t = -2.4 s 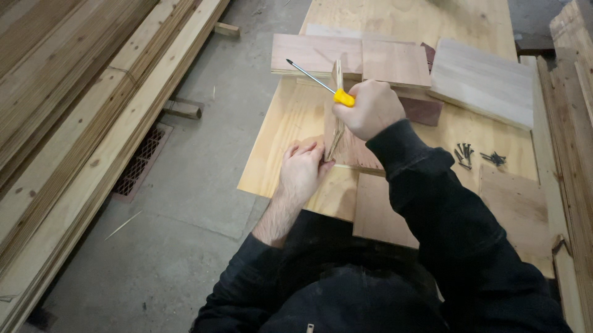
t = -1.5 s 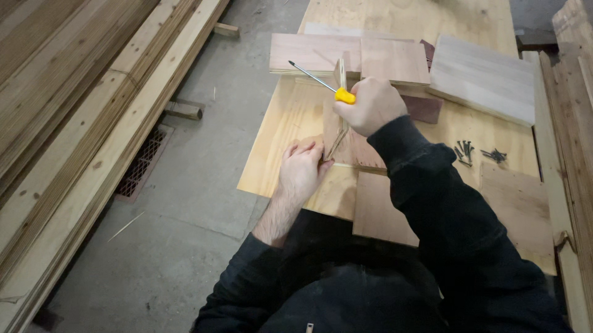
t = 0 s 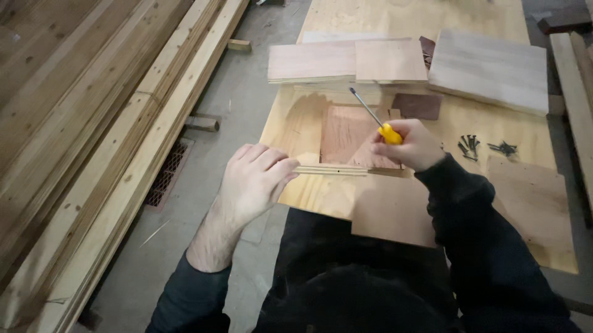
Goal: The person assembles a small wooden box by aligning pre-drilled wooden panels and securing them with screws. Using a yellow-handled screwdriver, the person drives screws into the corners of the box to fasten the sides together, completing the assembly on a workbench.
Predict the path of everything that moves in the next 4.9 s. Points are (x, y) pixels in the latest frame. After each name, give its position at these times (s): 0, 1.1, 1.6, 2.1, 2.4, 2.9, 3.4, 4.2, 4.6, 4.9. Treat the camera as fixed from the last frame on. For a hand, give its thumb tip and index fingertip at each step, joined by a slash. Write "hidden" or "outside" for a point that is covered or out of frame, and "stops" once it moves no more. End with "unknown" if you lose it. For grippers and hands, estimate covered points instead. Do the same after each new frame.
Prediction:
yellow-handled screwdriver: (385, 130) (350, 149) (411, 119) (430, 158) (448, 176) stops
plywood side panel with edge holes: (329, 170) (312, 173) stops
square pre-drilled plywood panel: (357, 137) (357, 137) (357, 137) (357, 137) (357, 137) (360, 138) (353, 115) (338, 47) (318, 98) (306, 107)
left hand: (298, 171)/(295, 166) (294, 176)/(283, 140) (248, 166)/(275, 143) (231, 166)/(273, 147) (229, 178)/(274, 147) (264, 113)/(306, 131) (255, 101)/(307, 111) (269, 79)/(253, 38) (264, 111)/(247, 88) (250, 115)/(235, 91)
right hand: (371, 151)/(375, 144) (353, 180)/(355, 164) (430, 138)/(435, 146) (435, 173)/(449, 170) (416, 163)/(434, 159) (376, 131)/(403, 136) (380, 127)/(398, 128) (403, 75)/(411, 42) (374, 98)/(390, 90) (363, 117)/(377, 105)

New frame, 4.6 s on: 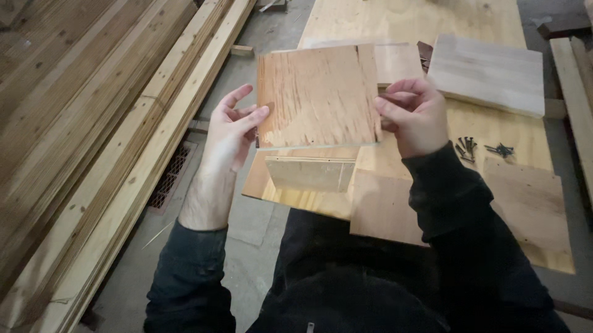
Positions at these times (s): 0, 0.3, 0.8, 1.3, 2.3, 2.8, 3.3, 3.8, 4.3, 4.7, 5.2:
square pre-drilled plywood panel: (318, 97) (306, 105) (296, 111) (276, 104) (299, 86) (309, 85) (320, 93) (324, 116) (298, 105) (271, 79) (263, 67)
left hand: (266, 110)/(250, 89) (253, 115)/(238, 92) (259, 109)/(263, 104) (237, 102)/(223, 82) (262, 105)/(234, 83) (255, 108)/(257, 109) (261, 156)/(270, 138) (296, 175)/(290, 149) (293, 143)/(297, 148) (247, 146)/(213, 134) (242, 126)/(236, 129)
right hand: (373, 98)/(389, 90) (362, 116)/(375, 105) (333, 119)/(340, 108) (334, 126)/(348, 97) (365, 86)/(371, 74) (365, 55)/(363, 46) (357, 46)/(352, 38) (337, 72)/(334, 70) (329, 62)/(327, 63) (369, 48)/(336, 25) (322, 72)/(331, 77)

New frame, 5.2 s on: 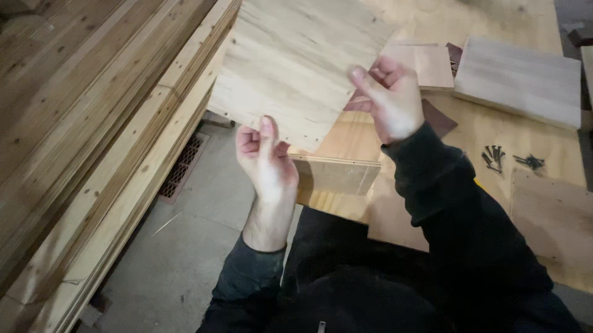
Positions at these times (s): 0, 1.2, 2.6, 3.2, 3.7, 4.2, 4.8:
square pre-drilled plywood panel: (298, 63) (343, 116) stops
left hand: (267, 122)/(260, 124) (314, 179)/(308, 160) (281, 121)/(305, 123) (312, 110)/(299, 110) (306, 108)/(301, 109) (305, 111)/(307, 106) (308, 113)/(304, 109)
right hand: (352, 71)/(361, 76) (375, 90)/(379, 96) (367, 94)/(371, 99) (366, 93)/(371, 98) (368, 94)/(370, 101) stops

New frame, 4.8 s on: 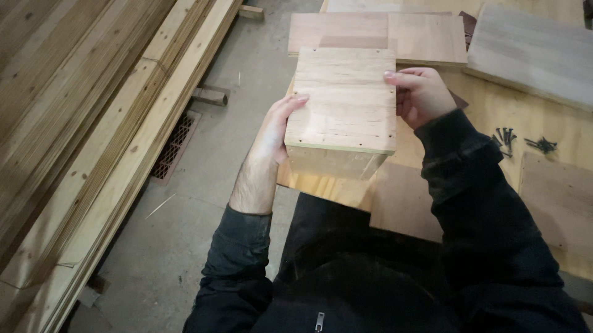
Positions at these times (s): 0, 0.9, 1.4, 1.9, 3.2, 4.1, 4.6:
left hand: (309, 92)/(303, 88) (306, 93)/(304, 85) (305, 88)/(312, 85) (308, 83)/(309, 84) (315, 95)/(302, 85) (309, 106)/(316, 93) (305, 107)/(310, 99)
right hand: (379, 70)/(381, 78) (374, 66)/(376, 72) (374, 67)/(377, 74) (381, 69)/(381, 76) (380, 70)/(379, 79) (498, 86)/(507, 85) (500, 117)/(500, 113)

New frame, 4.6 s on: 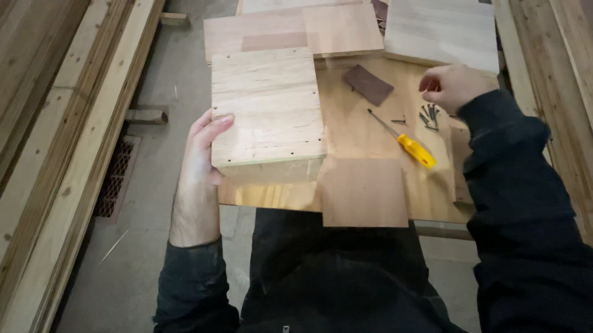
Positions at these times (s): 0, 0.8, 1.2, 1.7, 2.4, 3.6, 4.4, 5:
square pre-drilled plywood panel: (266, 105) (262, 105) (259, 108) (250, 109) (265, 105) (269, 90) stops
left hand: (232, 121)/(237, 111) (228, 121)/(229, 114) (226, 123)/(223, 122) (212, 122)/(213, 115) (228, 115)/(215, 108) (237, 116)/(239, 99) stops
right hand: (425, 95)/(425, 92) (471, 98)/(472, 94) (508, 96)/(510, 92) (449, 131)/(449, 116) (402, 111)/(408, 109) (215, 163)/(217, 153) (218, 173)/(223, 148) (235, 160)/(240, 153)

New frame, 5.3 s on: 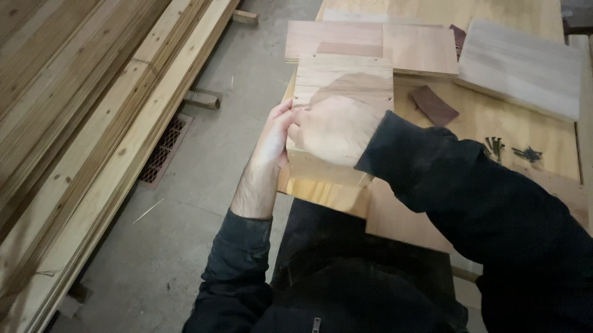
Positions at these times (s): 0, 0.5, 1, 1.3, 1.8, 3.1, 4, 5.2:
yellow-handled screwdriver: (464, 165) (464, 165) (464, 165) (464, 165) (464, 165) (461, 164) (358, 80) (338, 86)
plywood side panel with edge holes: (326, 172) (336, 168) (348, 164) (347, 163) (347, 163) (351, 164) stops
square pre-drilled plywood panel: (343, 92) (345, 102) (358, 97) (358, 97) (359, 99) (362, 99) (365, 105) (365, 107)
smooth brown plywood square: (401, 220) (401, 220) (413, 214) (419, 215) stops
left hand: (313, 103)/(308, 91) (315, 106)/(309, 95) (327, 102)/(317, 91) (328, 100)/(317, 91) (327, 99)/(315, 90) (329, 105)/(320, 110) (330, 105)/(331, 99) (334, 103)/(329, 94)
right hand: (294, 136)/(298, 138) (368, 184)/(383, 170) (378, 171)/(395, 169) (423, 134)/(412, 148) (406, 137)/(399, 136) (464, 175)/(480, 180) (379, 74)/(357, 60) (338, 93)/(328, 45)

